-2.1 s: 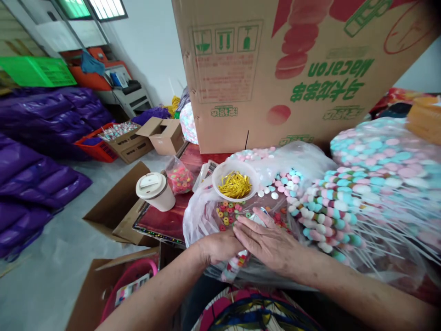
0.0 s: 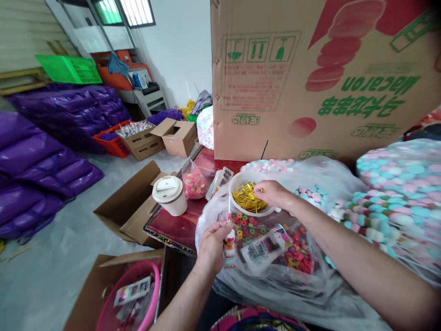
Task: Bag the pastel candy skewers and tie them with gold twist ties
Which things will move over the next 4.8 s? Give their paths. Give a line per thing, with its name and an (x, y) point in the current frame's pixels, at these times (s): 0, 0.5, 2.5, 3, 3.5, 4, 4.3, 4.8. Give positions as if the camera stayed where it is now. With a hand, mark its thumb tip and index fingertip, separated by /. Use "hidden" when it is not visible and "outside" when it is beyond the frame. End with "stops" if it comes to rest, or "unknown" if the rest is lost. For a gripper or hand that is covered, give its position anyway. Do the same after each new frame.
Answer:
pastel candy skewer: (229, 243) (249, 253) (360, 309) (367, 298) (380, 327) hidden hidden hidden
clear printed candy bag: (229, 248) (248, 258) (366, 313) (370, 303) outside hidden hidden hidden
gold twist tie: (256, 191) (246, 230) hidden hidden hidden hidden hidden hidden
clear printed candy bag: hidden hidden hidden hidden hidden (280, 235) (273, 242) (303, 260)
left hand: (234, 224)/(232, 226) (251, 237)/(257, 244) (328, 263)/(322, 272) (385, 276)/(362, 269) outside/(378, 291) (286, 247)/(274, 227) (275, 236)/(273, 236) (307, 272)/(295, 269)
right hand: (255, 195)/(256, 200) (254, 235)/(263, 247) unknown

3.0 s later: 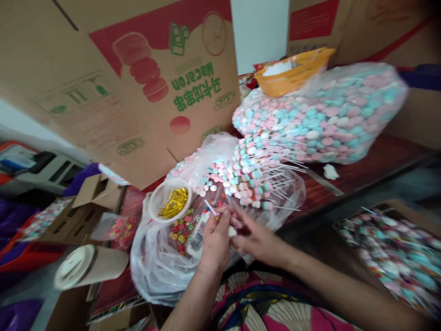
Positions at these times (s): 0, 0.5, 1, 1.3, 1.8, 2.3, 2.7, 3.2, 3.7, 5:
pastel candy skewer: (229, 229) (252, 236) hidden hidden hidden hidden hidden hidden hidden hidden
clear printed candy bag: (232, 231) (255, 238) hidden hidden hidden hidden hidden hidden hidden hidden
pastel candy skewer: hidden hidden hidden hidden hidden hidden hidden (229, 201) (237, 207) (228, 224)
clear printed candy bag: hidden hidden (206, 220) (204, 229) (205, 232) (215, 228) (199, 227) (194, 233) (197, 235) (212, 243)
left hand: (226, 209)/(228, 210) (260, 223)/(246, 213) (212, 225)/(201, 217) (202, 224)/(204, 223) (209, 239)/(206, 243) (215, 232)/(216, 238) (190, 236)/(198, 237) (182, 241)/(192, 244) (185, 241)/(191, 255) (223, 254)/(220, 252)
right hand: (230, 235)/(224, 209) (247, 247)/(243, 239) (330, 230)/(326, 226) (234, 215)/(231, 217) (208, 230)/(214, 235) (215, 221)/(228, 232) (251, 160)/(251, 167) (250, 188)/(238, 188) (260, 198)/(243, 194) (247, 202)/(231, 206)

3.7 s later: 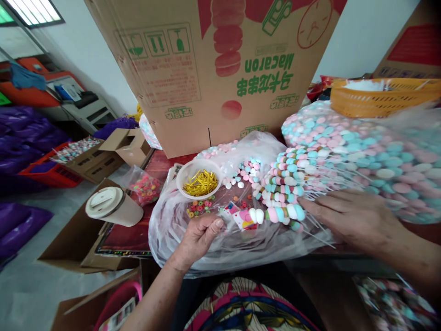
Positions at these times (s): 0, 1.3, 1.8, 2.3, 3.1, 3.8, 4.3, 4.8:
pastel candy skewer: (281, 213) (268, 226) (272, 231) (266, 230) (259, 236) (257, 242) (252, 242) (255, 231)
clear printed candy bag: (233, 222) (243, 237) (253, 251) (250, 239) (245, 240) (250, 242) (242, 244) (242, 231)
left hand: (221, 223)/(219, 238) (255, 253)/(247, 249) (273, 283)/(261, 275) (268, 268)/(261, 245) (255, 264)/(249, 249) (259, 264)/(270, 227) (242, 268)/(239, 259) (232, 234)/(234, 226)
right hand: (316, 216)/(296, 204) (301, 214)/(278, 210) (297, 211)/(278, 205) (295, 216)/(277, 214) (292, 231)/(276, 230) (281, 241)/(268, 237) (286, 232)/(269, 230) (288, 231)/(275, 232)

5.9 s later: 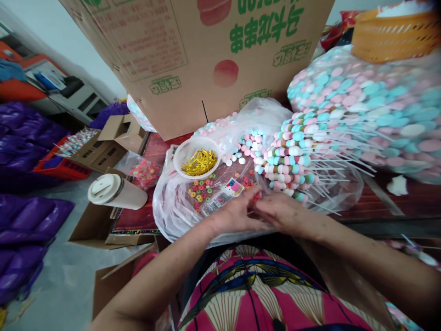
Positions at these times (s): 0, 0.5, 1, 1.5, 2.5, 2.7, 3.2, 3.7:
pastel candy skewer: hidden (236, 222) (227, 234) (205, 242) (171, 215) (178, 211) (204, 212) (216, 206)
clear printed candy bag: (252, 211) (242, 217) (227, 237) (203, 246) (171, 220) (178, 215) (204, 217) (215, 209)
gold twist tie: hidden hidden hidden hidden hidden (197, 172) (216, 189) (213, 198)
left hand: (265, 225)/(261, 189) (244, 209)/(240, 222) (234, 210)/(237, 223) (222, 225)/(217, 233) (170, 205)/(176, 208) (179, 200)/(184, 200) (208, 195)/(212, 195) (218, 199)/(220, 213)
right hand: (257, 213)/(261, 220) (252, 200)/(253, 206) (227, 206)/(231, 213) (221, 220)/(208, 218) unknown

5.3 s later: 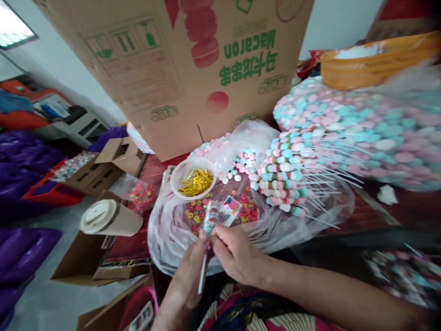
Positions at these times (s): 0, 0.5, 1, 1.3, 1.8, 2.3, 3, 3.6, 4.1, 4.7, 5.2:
pastel candy skewer: (210, 222) (278, 219) hidden hidden hidden hidden hidden hidden hidden hidden hidden
clear printed candy bag: (210, 219) (278, 217) hidden hidden hidden hidden hidden hidden hidden hidden hidden
pastel candy skewer: hidden hidden hidden hidden hidden hidden hidden hidden (298, 147) (260, 162) (267, 196)
clear printed candy bag: hidden hidden (226, 208) (223, 203) (236, 210) (238, 202) (245, 210) (242, 206) (222, 199) (225, 205) (226, 210)
left hand: (211, 233)/(224, 238) (279, 257)/(270, 262) (222, 205)/(221, 210) (223, 210)/(225, 209) (238, 220)/(235, 223) (244, 208)/(240, 206) (241, 209)/(239, 213) (233, 206)/(231, 216) (211, 207)/(215, 212) (219, 215)/(226, 223) (214, 220)/(225, 216)
right hand: (212, 239)/(219, 250) (281, 229)/(277, 223) (302, 230)/(299, 220) (229, 205)/(227, 206) (243, 210)/(250, 218) (251, 199)/(259, 214) (251, 201)/(259, 214) (265, 181)/(271, 192) (308, 168)/(305, 168) (258, 192)/(266, 198) (299, 184)/(285, 186)

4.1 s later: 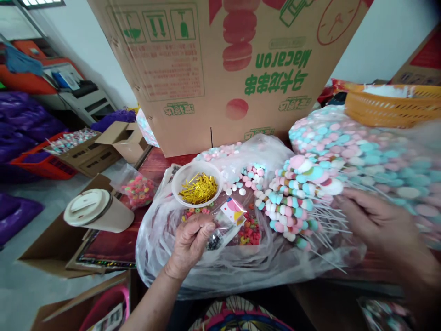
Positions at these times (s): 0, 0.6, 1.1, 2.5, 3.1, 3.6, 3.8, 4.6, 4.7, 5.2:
pastel candy skewer: (318, 177) (277, 186) (279, 224) (270, 213) (284, 210) (281, 250) (278, 238) (258, 253) (256, 251) (259, 269)
clear printed candy bag: (227, 218) (229, 225) (231, 233) (252, 244) (237, 231) (245, 250) (254, 242) (249, 251) (249, 253) (252, 278)
left hand: (214, 226)/(217, 230) (222, 236)/(226, 245) (218, 244)/(228, 238) (238, 248)/(244, 247) (225, 247)/(233, 249) (229, 250)/(232, 257) (249, 261)/(249, 246) (274, 273)/(263, 260) (271, 268)/(265, 252) outside/(278, 295)
right hand: (327, 202)/(322, 201) (271, 219)/(278, 227) (319, 221)/(301, 218) (256, 255)/(254, 249) (298, 235)/(291, 237) (326, 247)/(305, 244) (320, 239)/(300, 235) (286, 248)/(279, 253) (279, 247)/(276, 253) (292, 245)/(284, 253)

